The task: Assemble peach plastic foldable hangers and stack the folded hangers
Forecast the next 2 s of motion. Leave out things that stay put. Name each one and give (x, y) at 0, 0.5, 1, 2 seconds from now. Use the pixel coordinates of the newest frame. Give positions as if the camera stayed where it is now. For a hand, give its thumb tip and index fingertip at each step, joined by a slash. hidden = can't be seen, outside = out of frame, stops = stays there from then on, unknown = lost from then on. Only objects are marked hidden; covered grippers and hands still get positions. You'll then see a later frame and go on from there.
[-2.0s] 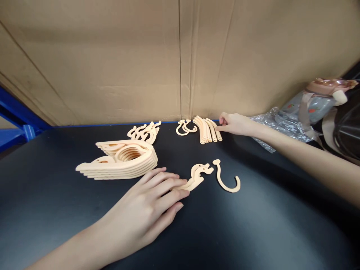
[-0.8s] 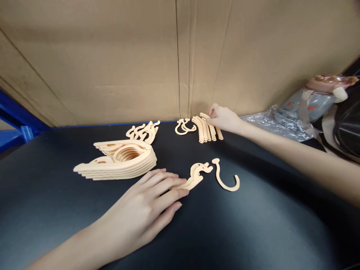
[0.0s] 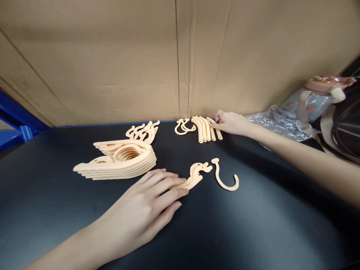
peach curved hanger arm: (210, 128) (220, 130) (234, 143) (202, 163)
peach curved hanger arm: (217, 127) (222, 127) (236, 140) (202, 157)
peach duck-shaped hanger end piece: (191, 175) (191, 176) (192, 177) (196, 198)
peach duck-shaped hanger end piece: (196, 180) (196, 180) (197, 182) (203, 204)
left hand: (177, 202)/(191, 195) (177, 202)/(192, 194) (178, 203)/(193, 198) (179, 226)/(199, 221)
right hand: (210, 125)/(217, 122) (216, 127)/(220, 122) (234, 141)/(233, 132) (206, 163)/(203, 157)

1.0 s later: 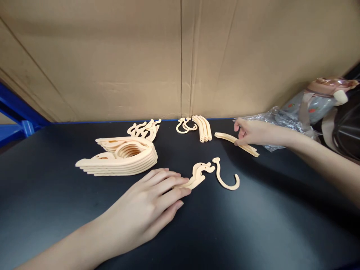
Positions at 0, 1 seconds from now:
peach curved hanger arm: (236, 143) (205, 161)
peach curved hanger arm: (237, 140) (204, 156)
peach duck-shaped hanger end piece: (193, 175) (197, 196)
peach duck-shaped hanger end piece: (199, 180) (205, 201)
left hand: (179, 200)/(194, 196) (180, 223)/(200, 219)
right hand: (235, 141)/(234, 132) (207, 162)/(204, 156)

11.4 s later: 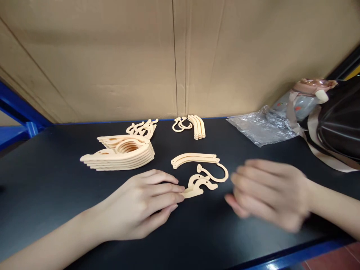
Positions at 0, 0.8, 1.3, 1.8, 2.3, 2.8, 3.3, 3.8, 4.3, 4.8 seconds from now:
peach plastic hanger hook: (218, 180) (214, 180) (218, 177) (220, 156) (221, 146) (215, 145) (213, 148) (213, 148) stops
peach curved hanger arm: (195, 160) (195, 160) (195, 160) (193, 166) (189, 170) (190, 177) (171, 202) (171, 194) (174, 192) (174, 192)
left hand: (173, 203)/(189, 200) (173, 200)/(182, 198) (171, 186)/(181, 175) (172, 186)/(178, 172) (173, 183)/(169, 178) (164, 169)/(163, 168) (180, 154)/(186, 152) (182, 175)/(180, 177) (185, 189)/(174, 190) (186, 192)/(170, 192)
right hand: (226, 189)/(233, 190) (214, 179)/(215, 180) (225, 175)/(229, 183) (225, 156)/(226, 160) (222, 145)/(220, 143) (215, 150)/(214, 144) (213, 154)/(215, 154) (213, 155)/(212, 153) (212, 157)/(210, 155) (211, 157)/(210, 155)

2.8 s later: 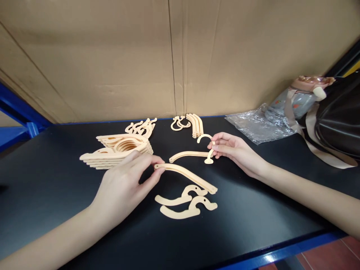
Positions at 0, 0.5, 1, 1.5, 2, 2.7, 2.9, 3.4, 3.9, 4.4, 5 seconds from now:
peach plastic hanger hook: (211, 143) (210, 145) (210, 146) (208, 147) (207, 147) (207, 149) (207, 148) (206, 151) (205, 155) (205, 158) (206, 159)
peach curved hanger arm: (187, 174) (168, 198) (168, 191) (172, 189) (172, 189) (180, 176) (179, 176) (183, 177) stops
left hand: (162, 166)/(161, 166) (176, 152)/(183, 150) (179, 172)/(178, 175) (181, 185)/(171, 187) (182, 189)/(167, 189) (180, 179)/(178, 177) (180, 177)/(186, 175) (183, 180)/(191, 174) (180, 181)/(191, 175) (171, 180)/(191, 176) (171, 180)/(192, 173)
right hand: (212, 148)/(212, 142) (210, 152)/(212, 152) (210, 153)/(209, 151) (209, 155)/(207, 152) (207, 155)/(207, 153) (208, 157)/(207, 153) (208, 158)/(207, 154) (207, 158)/(206, 153) (205, 162)/(202, 161) (204, 165)/(202, 163) (205, 165)/(204, 167)

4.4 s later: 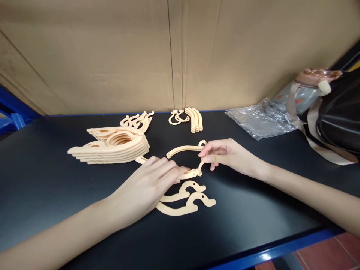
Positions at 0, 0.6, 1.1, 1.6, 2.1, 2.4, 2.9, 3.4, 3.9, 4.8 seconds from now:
peach plastic hanger hook: (204, 153) (205, 154) (205, 155) (205, 154) (206, 154) (207, 154) (186, 135) (179, 139) (174, 137) (179, 147)
peach curved hanger arm: (180, 175) (180, 175) (180, 175) (178, 173) (178, 173) (178, 173) (172, 172) (171, 178) (151, 190) (146, 201)
peach curved hanger arm: (187, 149) (187, 149) (187, 149) (187, 149) (187, 149) (187, 149) (192, 148) (195, 152) (199, 156) (197, 166)
left hand: (167, 176)/(188, 172) (166, 176)/(189, 168) (167, 174)/(189, 166) (166, 172)/(186, 164) (165, 172)/(183, 163) (170, 171)/(183, 165) (178, 173)/(178, 173) (183, 177)/(183, 164) (178, 160)/(178, 174) (179, 167)/(187, 167)
right hand: (202, 160)/(200, 159) (203, 160)/(202, 162) (203, 160)/(200, 162) (203, 160)/(198, 162) (202, 162)/(198, 164) (205, 161)/(199, 165) (210, 151)/(207, 143) (209, 151)/(199, 143) (202, 161)/(204, 160) (200, 168)/(205, 165)

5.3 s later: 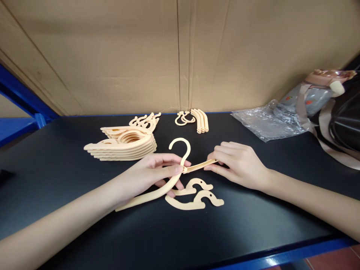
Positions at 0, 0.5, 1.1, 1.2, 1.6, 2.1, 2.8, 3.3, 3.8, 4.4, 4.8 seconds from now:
peach plastic hanger hook: (187, 146) (187, 145) (189, 144) (189, 144) (191, 139) (200, 146) (200, 145) (206, 140) (201, 151) (203, 154) (205, 155)
peach curved hanger arm: (154, 195) (155, 193) (161, 187) (162, 186) (168, 177) (155, 176) (163, 179) (192, 168) (195, 166) (199, 168) (205, 168)
peach curved hanger arm: (202, 165) (202, 166) (204, 168) (204, 168) (206, 168) (206, 166) (207, 148) (209, 135) (202, 146) (203, 148) (202, 150)
left hand: (188, 167)/(193, 166) (188, 168)/(189, 170) (188, 171)/(188, 174) (188, 172)/(188, 174) (182, 166)/(188, 169) (182, 170)/(191, 160) (194, 180)/(193, 175) (185, 170)/(190, 162) (181, 166)/(188, 163) (184, 170)/(192, 167) (190, 187)/(192, 182)
right hand: (206, 166)/(211, 164) (206, 167)/(212, 165) (206, 171)/(213, 168) (207, 173)/(213, 170) (207, 173)/(214, 175) (205, 171)/(212, 166) (205, 177)/(201, 164) (218, 153)/(214, 153) (218, 154)/(215, 159) (219, 152)/(218, 158) (209, 163)/(205, 162)

